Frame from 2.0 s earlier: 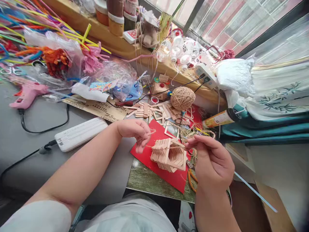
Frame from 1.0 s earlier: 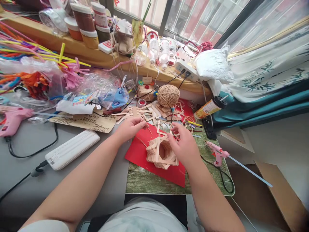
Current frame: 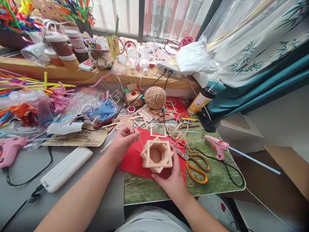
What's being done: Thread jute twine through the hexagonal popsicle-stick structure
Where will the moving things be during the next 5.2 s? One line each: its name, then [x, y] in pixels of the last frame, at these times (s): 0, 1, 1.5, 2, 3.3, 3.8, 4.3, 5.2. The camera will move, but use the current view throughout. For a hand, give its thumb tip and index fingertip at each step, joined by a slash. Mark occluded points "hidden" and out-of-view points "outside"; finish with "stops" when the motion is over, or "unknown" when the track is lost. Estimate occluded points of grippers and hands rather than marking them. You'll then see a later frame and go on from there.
hexagonal popsicle-stick structure: [157, 155] [164, 146] [165, 147] stops
length of jute twine: [139, 143] [154, 147] [154, 147] [151, 154] [145, 158] [150, 156] [153, 161] [149, 159]
left hand: [137, 135]/[132, 134] [128, 132]/[124, 128] [138, 154]/[133, 151] [141, 158]/[137, 158] [137, 162]/[134, 164] [134, 158]/[134, 157] [142, 159]/[138, 161] [135, 163]/[132, 166]
right hand: [154, 173]/[174, 150] [168, 159]/[183, 142] [174, 159]/[183, 146] [168, 164]/[169, 154] [167, 162]/[167, 154] [166, 167]/[166, 158] [139, 163]/[139, 161] [166, 139]/[165, 130]

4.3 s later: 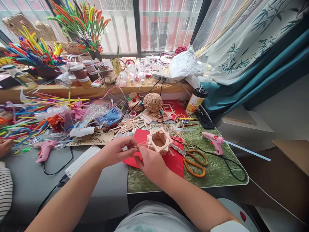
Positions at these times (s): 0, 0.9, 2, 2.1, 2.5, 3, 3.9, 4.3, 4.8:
length of jute twine: [141, 146] [138, 144] [162, 133] [162, 133] [159, 132] [158, 131] [156, 132] [154, 134] [154, 135]
left hand: [137, 149]/[135, 152] [135, 157]/[133, 159] [162, 150]/[158, 131] [162, 152]/[159, 132] [154, 149]/[152, 132] [144, 143]/[144, 137] [143, 141]/[143, 141] [145, 142]/[145, 139] [146, 143]/[145, 140]
right hand: [136, 154]/[137, 153] [152, 131]/[153, 125] [172, 127]/[170, 126] [172, 128]/[170, 128] [171, 130]/[171, 132] [171, 129]/[172, 130] [172, 132]/[173, 135] [169, 132]/[170, 137] [170, 133]/[181, 137]

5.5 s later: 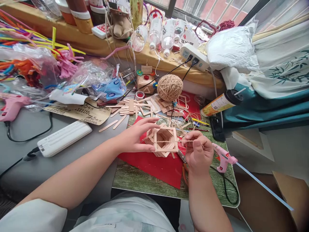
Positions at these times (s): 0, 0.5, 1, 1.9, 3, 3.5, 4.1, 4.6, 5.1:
hexagonal popsicle-stick structure: [163, 141] [151, 145] [151, 145] [151, 145] [151, 145] [151, 145] [158, 143] [159, 142] [160, 142]
length of jute twine: [171, 142] [151, 128] [147, 126] [144, 128] [144, 130] [144, 132] [158, 133] [158, 131] [164, 129]
left hand: [154, 150]/[162, 129] [147, 141]/[144, 136] [147, 129]/[146, 132] [144, 130]/[148, 132] [142, 130]/[141, 140] [142, 136]/[137, 147] [146, 133]/[140, 135] [144, 133]/[137, 137] [144, 130]/[148, 128]
right hand: [195, 141]/[194, 150] [165, 123]/[159, 120] [148, 128]/[153, 122] [147, 135]/[146, 135] [145, 139]/[138, 125] [145, 139]/[141, 139] [186, 120]/[181, 135] [189, 120]/[184, 113] [174, 128]/[179, 118]

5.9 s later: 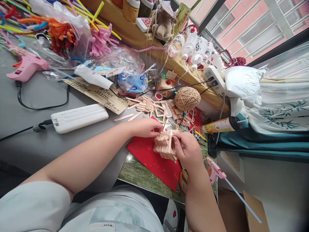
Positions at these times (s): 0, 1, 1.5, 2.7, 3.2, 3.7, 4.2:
length of jute twine: [167, 135] [168, 135] [174, 136] [173, 139] stops
left hand: [157, 136]/[157, 136] [160, 134]/[153, 135] [157, 136]/[152, 137] [154, 136]/[149, 138] stops
right hand: [174, 138]/[171, 139] [175, 137]/[178, 146] [184, 136]/[186, 146] stops

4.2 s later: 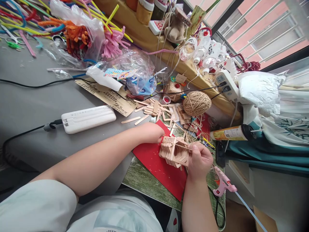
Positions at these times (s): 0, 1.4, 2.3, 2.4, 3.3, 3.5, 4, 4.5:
right hand: [194, 145]/[195, 156] [188, 143]/[196, 157] [188, 144]/[196, 158] [188, 144]/[196, 158] [191, 144]/[194, 155] [188, 144]/[194, 157] stops

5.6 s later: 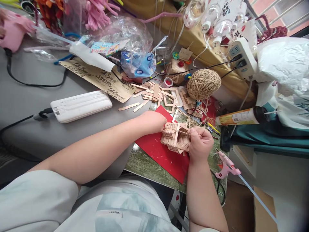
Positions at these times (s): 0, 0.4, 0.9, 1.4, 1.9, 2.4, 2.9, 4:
length of jute twine: [182, 131] [183, 132] [183, 132] [183, 132] [180, 130] [178, 126] [179, 126] [182, 131]
left hand: [162, 127]/[158, 130] [162, 129]/[159, 130] [163, 128]/[158, 129] [166, 117]/[161, 121] [159, 119]/[157, 122] [161, 118]/[156, 122] [161, 119]/[157, 120] [159, 121]/[161, 123]

